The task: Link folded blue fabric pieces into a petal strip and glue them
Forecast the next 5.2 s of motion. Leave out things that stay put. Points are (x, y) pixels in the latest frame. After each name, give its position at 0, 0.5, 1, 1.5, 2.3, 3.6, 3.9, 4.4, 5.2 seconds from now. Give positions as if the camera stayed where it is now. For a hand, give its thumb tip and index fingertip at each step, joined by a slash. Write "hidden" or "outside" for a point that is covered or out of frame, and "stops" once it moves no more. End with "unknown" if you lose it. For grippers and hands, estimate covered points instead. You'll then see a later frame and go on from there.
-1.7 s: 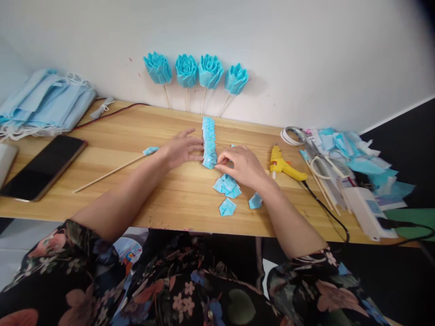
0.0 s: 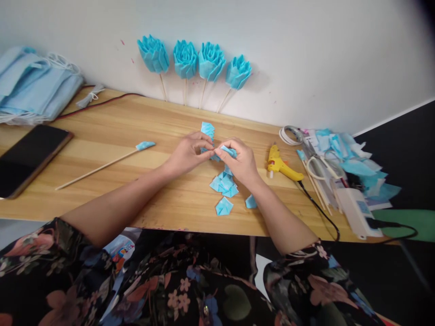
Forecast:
blue fabric petal strip: (213, 145) (215, 148) (214, 143) (211, 145) (212, 144) (221, 140) (220, 140) (218, 138) (216, 137)
left hand: (216, 151)/(214, 154) (215, 151)/(211, 155) (214, 142)/(208, 144) (214, 147)/(207, 150) (215, 140)/(208, 147) (220, 143)/(217, 143) (219, 148)/(211, 149) (217, 143)/(208, 149) (217, 143)/(206, 149)
right hand: (216, 149)/(218, 152) (223, 143)/(218, 144) (221, 146)/(226, 154) (218, 147)/(221, 153) (217, 149)/(223, 156) (221, 145)/(228, 155) (220, 146)/(227, 156) (221, 146)/(225, 156) (222, 145)/(222, 153)

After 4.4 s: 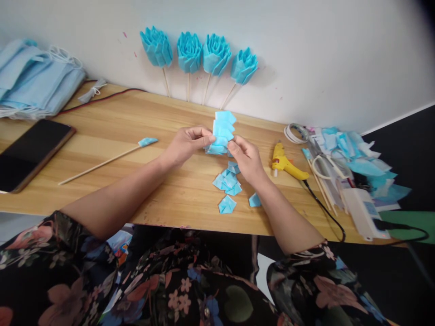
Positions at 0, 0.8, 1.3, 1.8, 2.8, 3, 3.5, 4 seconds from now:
blue fabric petal strip: (222, 134) (220, 133) (223, 139) (221, 143) (223, 147) stops
left hand: (221, 139)/(212, 146) (221, 140)/(209, 146) (224, 148)/(213, 147) (221, 142)/(210, 147) (226, 148)/(213, 151) (223, 144)/(213, 149) stops

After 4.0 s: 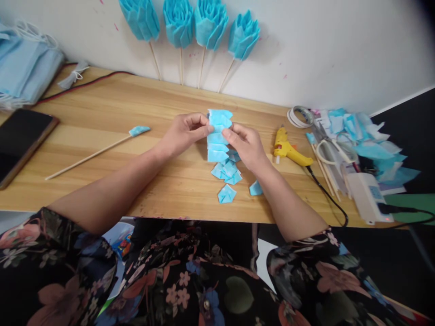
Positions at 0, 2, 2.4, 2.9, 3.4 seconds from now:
blue fabric petal strip: (218, 135) (218, 118) (215, 115) (242, 116) (244, 119)
right hand: (220, 130)/(227, 141) (220, 132)/(228, 140) (241, 119)/(235, 115) (248, 113)/(244, 117) (263, 99)/(246, 120)

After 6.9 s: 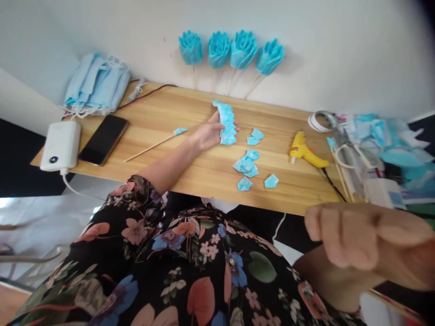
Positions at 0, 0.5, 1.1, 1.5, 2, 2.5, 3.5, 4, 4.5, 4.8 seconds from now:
blue fabric petal strip: (227, 122) (244, 100) (237, 123) (237, 125) (240, 130) (236, 118) (236, 116) (240, 115) stops
left hand: (224, 128)/(229, 108) (240, 105)/(248, 90) (236, 125)/(247, 117) (238, 122)/(248, 120) (239, 128)/(251, 121) (235, 117)/(243, 119) (233, 118)/(241, 120) (244, 120)/(237, 130) (243, 122)/(236, 128) (242, 121)/(236, 126)
right hand: (425, 225)/(363, 222) (352, 172)/(328, 171) (259, 115)/(254, 112) (247, 112)/(246, 104) (252, 109)/(249, 108) (238, 95)/(235, 88) (242, 126)/(243, 134) (250, 124)/(248, 131) (251, 121)/(250, 135) (280, 107)/(269, 114)

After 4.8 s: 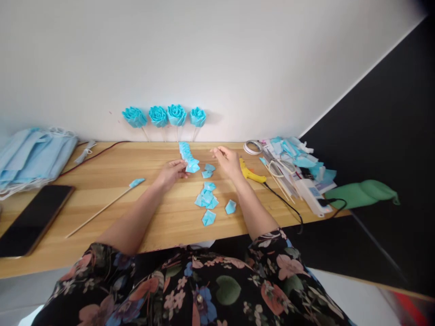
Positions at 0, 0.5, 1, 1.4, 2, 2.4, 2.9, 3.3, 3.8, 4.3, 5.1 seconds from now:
yellow hot glue gun: (249, 173) (249, 173) (241, 170) (223, 156) (211, 167) (209, 169) (208, 169) (209, 168) (211, 167) (209, 171) (244, 169)
left hand: (191, 163)/(189, 167) (186, 159)/(185, 161) (185, 159)/(183, 160) (185, 158)/(183, 158) (187, 159)/(186, 160) (188, 160)/(188, 161) (188, 159)/(189, 162) (187, 159)/(187, 161) (187, 159)/(186, 161) (187, 159)/(185, 162) (184, 157)/(181, 160)
right hand: (215, 148)/(211, 153) (249, 177)/(246, 167) (247, 175)/(241, 162) (225, 158)/(220, 159) (210, 175)/(206, 163) (209, 176)/(205, 163) (208, 176)/(205, 162) (210, 175)/(207, 160) (211, 174)/(208, 158) (210, 177)/(208, 156) (240, 165)/(235, 158)

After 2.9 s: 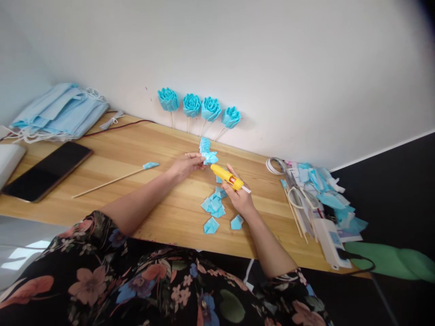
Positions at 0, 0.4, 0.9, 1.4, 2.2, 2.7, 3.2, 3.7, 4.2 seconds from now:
yellow hot glue gun: (227, 176) (230, 175) (231, 174) (228, 178) (264, 188) (268, 188) stops
folded blue fabric petal: (219, 180) (219, 180) (219, 180) (219, 180) (219, 180) (219, 180) (243, 167) (231, 169) (215, 171)
folded blue fabric petal: (226, 173) (226, 173) (226, 173) (226, 173) (226, 173) (223, 172) (233, 165) (229, 168) hidden
left hand: (207, 158)/(206, 161) (207, 157)/(205, 160) (207, 157)/(204, 159) (206, 157)/(202, 159) (203, 154)/(199, 156) (204, 154)/(199, 156) (204, 155)/(200, 156) (202, 153)/(200, 155) (206, 157)/(204, 161)
right hand: (223, 182)/(223, 166) (225, 181)/(226, 164) (226, 180)/(228, 163) (224, 183)/(228, 160) (258, 180)/(255, 171) (225, 179)/(221, 178) (240, 171)/(235, 168) (229, 173)/(232, 173) (220, 171)/(216, 170)

